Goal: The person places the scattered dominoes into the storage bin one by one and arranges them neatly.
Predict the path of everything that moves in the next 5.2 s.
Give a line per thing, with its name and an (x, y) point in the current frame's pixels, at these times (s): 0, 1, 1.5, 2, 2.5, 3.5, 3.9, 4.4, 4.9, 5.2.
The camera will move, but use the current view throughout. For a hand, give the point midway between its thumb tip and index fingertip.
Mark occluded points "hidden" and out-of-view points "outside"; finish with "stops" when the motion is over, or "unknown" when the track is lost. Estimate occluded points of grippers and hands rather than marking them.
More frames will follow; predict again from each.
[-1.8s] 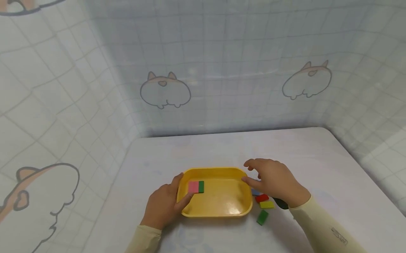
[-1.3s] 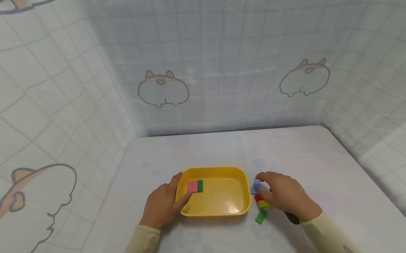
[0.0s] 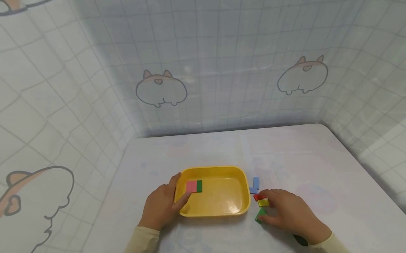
light green domino: (261, 215) (261, 215) (261, 215) (261, 215) (262, 215) (263, 215) (265, 216) (265, 215) (264, 196) (256, 186)
right hand: (254, 211) (252, 216) (254, 218) (254, 218) (253, 217) (255, 211) (258, 214) (258, 211) (259, 195) (251, 185)

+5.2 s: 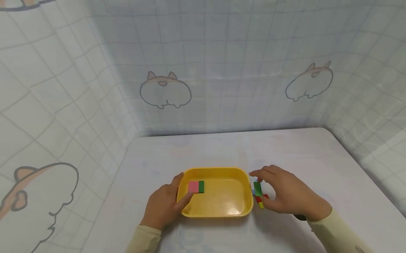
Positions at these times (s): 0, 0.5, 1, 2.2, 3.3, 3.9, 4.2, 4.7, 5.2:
light green domino: (258, 189) (234, 181) (212, 179) (206, 185) stops
right hand: (253, 188) (227, 182) (205, 179) (200, 187) (200, 188) (204, 187) (210, 182) (231, 182) (255, 187)

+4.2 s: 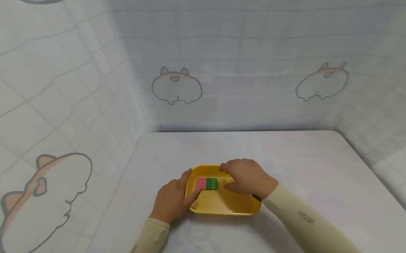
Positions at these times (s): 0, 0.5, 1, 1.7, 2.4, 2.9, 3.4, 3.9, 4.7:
right hand: (218, 181) (240, 182) (264, 188) (267, 202) (267, 201) (268, 201) (267, 201) (267, 203) (266, 205)

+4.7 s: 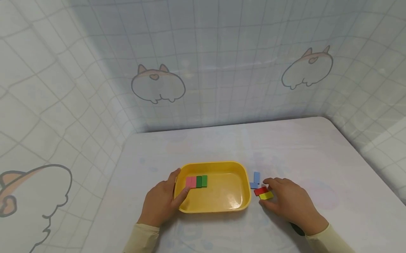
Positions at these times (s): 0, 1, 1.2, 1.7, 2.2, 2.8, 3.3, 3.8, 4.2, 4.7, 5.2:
yellow domino: (266, 196) (266, 194) (266, 195) (268, 196) (270, 196) (271, 193) (263, 181) (247, 169) (225, 169) (209, 175) (209, 180)
right hand: (258, 197) (258, 195) (259, 195) (259, 196) (261, 197) (263, 194) (255, 183) (240, 170) (215, 171) (200, 178) (201, 184)

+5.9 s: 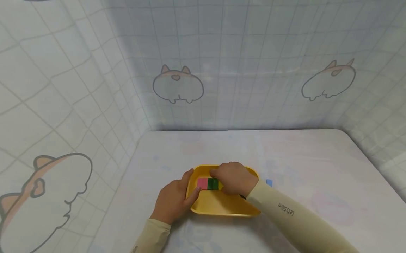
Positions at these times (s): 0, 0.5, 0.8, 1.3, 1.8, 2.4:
right hand: (215, 187) (214, 187) (213, 187) (216, 188) (235, 183) (271, 180)

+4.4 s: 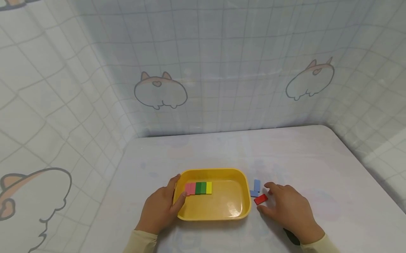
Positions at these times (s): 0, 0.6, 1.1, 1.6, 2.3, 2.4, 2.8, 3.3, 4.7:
red domino: (261, 200) (261, 200) (260, 200) (261, 200) (262, 201) (262, 201) (262, 201) (262, 200) (244, 173)
right hand: (258, 201) (258, 202) (258, 201) (256, 203) (256, 204) (256, 204) (256, 203) (256, 200) (239, 174)

